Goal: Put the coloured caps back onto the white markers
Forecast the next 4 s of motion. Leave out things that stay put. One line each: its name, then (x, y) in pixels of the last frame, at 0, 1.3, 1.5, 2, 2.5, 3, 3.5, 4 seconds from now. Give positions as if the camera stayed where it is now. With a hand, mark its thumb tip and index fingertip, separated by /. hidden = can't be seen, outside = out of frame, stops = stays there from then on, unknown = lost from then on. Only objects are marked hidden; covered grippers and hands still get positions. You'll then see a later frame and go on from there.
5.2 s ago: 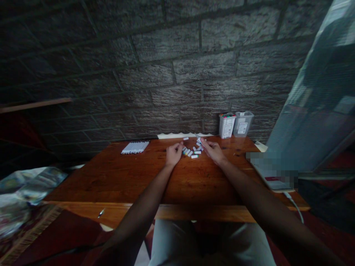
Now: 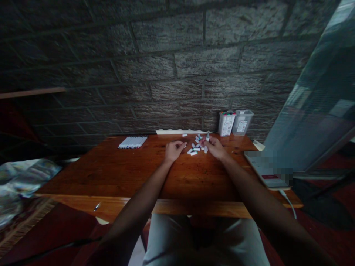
white marker (yellow ink): (207, 140) (212, 135) (211, 139) (207, 147) (206, 146) (211, 140) (215, 136) (209, 139)
yellow-tipped marker cap: (206, 150) (210, 135) (210, 133) (206, 154) (205, 153) (214, 143) (223, 134) (214, 132)
yellow-tipped marker cap: hidden hidden hidden hidden (194, 145) (196, 146) (194, 144) (202, 149)
left hand: (187, 143)/(186, 146) (184, 143)/(184, 146) (184, 142)/(184, 146) (185, 143)/(185, 146) (194, 149)/(195, 142) (194, 149)/(194, 145) (193, 147)/(193, 143) (199, 154)/(200, 151)
right hand: (201, 141)/(201, 143) (207, 138)/(204, 139) (210, 136)/(209, 131) (205, 149)/(205, 143) (200, 148)/(205, 140) (203, 139)/(205, 138) (207, 135)/(206, 144) (203, 141)/(203, 146)

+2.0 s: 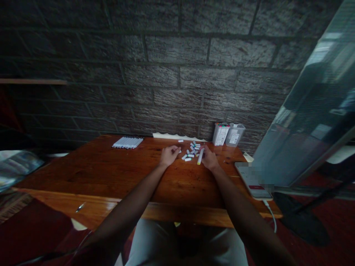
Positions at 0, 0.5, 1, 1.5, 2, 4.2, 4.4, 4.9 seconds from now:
white marker (yellow ink): (201, 155) (201, 154) (206, 149) (210, 145) (203, 147) (203, 145) (196, 150) (211, 150)
yellow-tipped marker cap: (199, 162) (199, 161) (208, 152) (217, 144) (209, 142) (203, 140) (189, 145) (212, 137)
yellow-tipped marker cap: hidden (189, 152) (191, 152) (189, 151) (196, 156) hidden (202, 155) (211, 163)
left hand: (180, 149)/(180, 152) (189, 156)/(191, 149) (189, 155)/(189, 152) (188, 153)/(188, 150) (193, 161)/(194, 158) (179, 150)/(181, 150) stops
right hand: (199, 157)/(199, 151) (195, 155)/(200, 148) (198, 147)/(200, 146) (202, 144)/(201, 152) (199, 148)/(198, 153) (199, 149)/(198, 153) (196, 152)/(197, 149) (211, 141)/(211, 141)

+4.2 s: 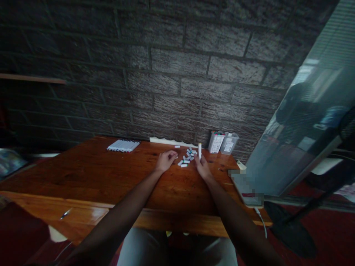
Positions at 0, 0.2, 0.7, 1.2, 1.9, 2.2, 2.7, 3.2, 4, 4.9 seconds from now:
white marker (yellow ink): (200, 151) (192, 156) (207, 157) (200, 157) (225, 123) (219, 129) hidden hidden hidden hidden
white marker (pink ink): hidden hidden hidden hidden hidden hidden hidden (135, 148) (144, 148) (169, 148)
yellow-tipped marker cap: (200, 146) (186, 151) (209, 144) (204, 145) (232, 118) hidden hidden hidden hidden hidden
yellow-tipped marker cap: hidden (198, 161) (207, 169) (195, 168) (218, 127) hidden hidden hidden hidden hidden
left hand: (176, 155)/(178, 155) (177, 155)/(178, 155) (176, 156)/(178, 156) (177, 155)/(178, 156) (176, 154)/(177, 155) (176, 155)/(177, 155) (176, 155)/(178, 155) (150, 149)/(147, 147) (142, 152)/(141, 152) (171, 151)/(170, 148)
right hand: (196, 155)/(195, 159) (193, 158)/(194, 155) (208, 148)/(207, 148) (204, 151)/(203, 148) (228, 120)/(229, 119) (219, 129)/(220, 131) (210, 140)/(207, 138) (198, 152)/(196, 157) (188, 160)/(187, 159) (189, 156)/(187, 155)

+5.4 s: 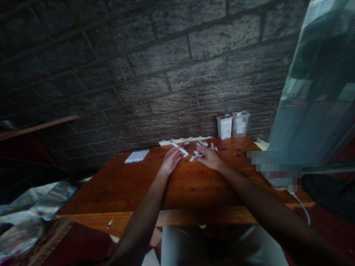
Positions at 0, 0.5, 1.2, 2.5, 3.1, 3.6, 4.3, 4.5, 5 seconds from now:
left hand: (180, 149)/(180, 147) (181, 150)/(180, 146) (179, 149)/(179, 146) (173, 147)/(172, 147) stops
right hand: (197, 158)/(197, 153) (197, 156)/(197, 153) (197, 157)/(196, 154) (206, 152)/(204, 153) unknown

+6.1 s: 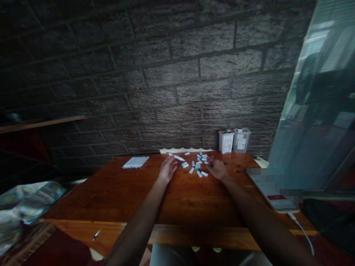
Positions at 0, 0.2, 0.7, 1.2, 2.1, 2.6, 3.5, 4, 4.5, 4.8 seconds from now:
white marker (pink ink): (177, 157) (177, 157) (179, 157) (183, 158) (185, 159) (186, 162) (207, 148) (206, 148) (203, 150) (192, 159)
pink-tipped marker cap: (207, 163) (207, 161) (197, 163) (195, 161) (195, 163) (193, 166) (213, 156) (212, 156) (210, 157) (200, 164)
pink-tipped marker cap: (187, 154) (187, 154) (187, 154) (187, 154) (187, 154) (187, 154) (192, 153) (195, 153) (181, 154) (171, 155)
left hand: (175, 156)/(174, 156) (175, 156)/(173, 156) (177, 158)/(175, 157) (181, 159)/(182, 155) (183, 160)/(184, 156) (185, 162)/(187, 158) unknown
right hand: (208, 165)/(204, 161) (208, 163)/(205, 160) (199, 165)/(199, 162) (198, 165)/(198, 161) (198, 167)/(197, 163) (195, 170)/(193, 167) (209, 155)/(207, 155) (209, 155)/(208, 155) (206, 157)/(205, 156) (197, 164)/(196, 163)

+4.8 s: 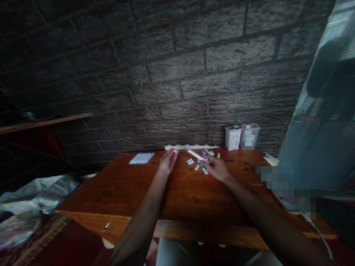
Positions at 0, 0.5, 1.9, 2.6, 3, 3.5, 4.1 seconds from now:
white marker (pink ink): (197, 156) (195, 159) (196, 159) (198, 161) (199, 160) (198, 166) (200, 161)
pink-tipped marker cap: (206, 161) (205, 164) (207, 163) (208, 161) (213, 160) (210, 165) (211, 164)
pink-tipped marker cap: (175, 151) (179, 152) (185, 155) (190, 162) (186, 159) (186, 167) (190, 159)
left hand: (174, 151)/(174, 149) (177, 153)/(176, 152) (183, 156)/(183, 153) (187, 161)/(187, 163) (168, 149)/(178, 151) (176, 148)/(192, 149) (189, 158)/(190, 155)
right hand: (202, 162)/(201, 160) (202, 164)/(200, 162) (203, 165)/(201, 163) (207, 157)/(204, 160) (204, 161)/(202, 161) (200, 166)/(199, 167) (204, 162)/(202, 164)

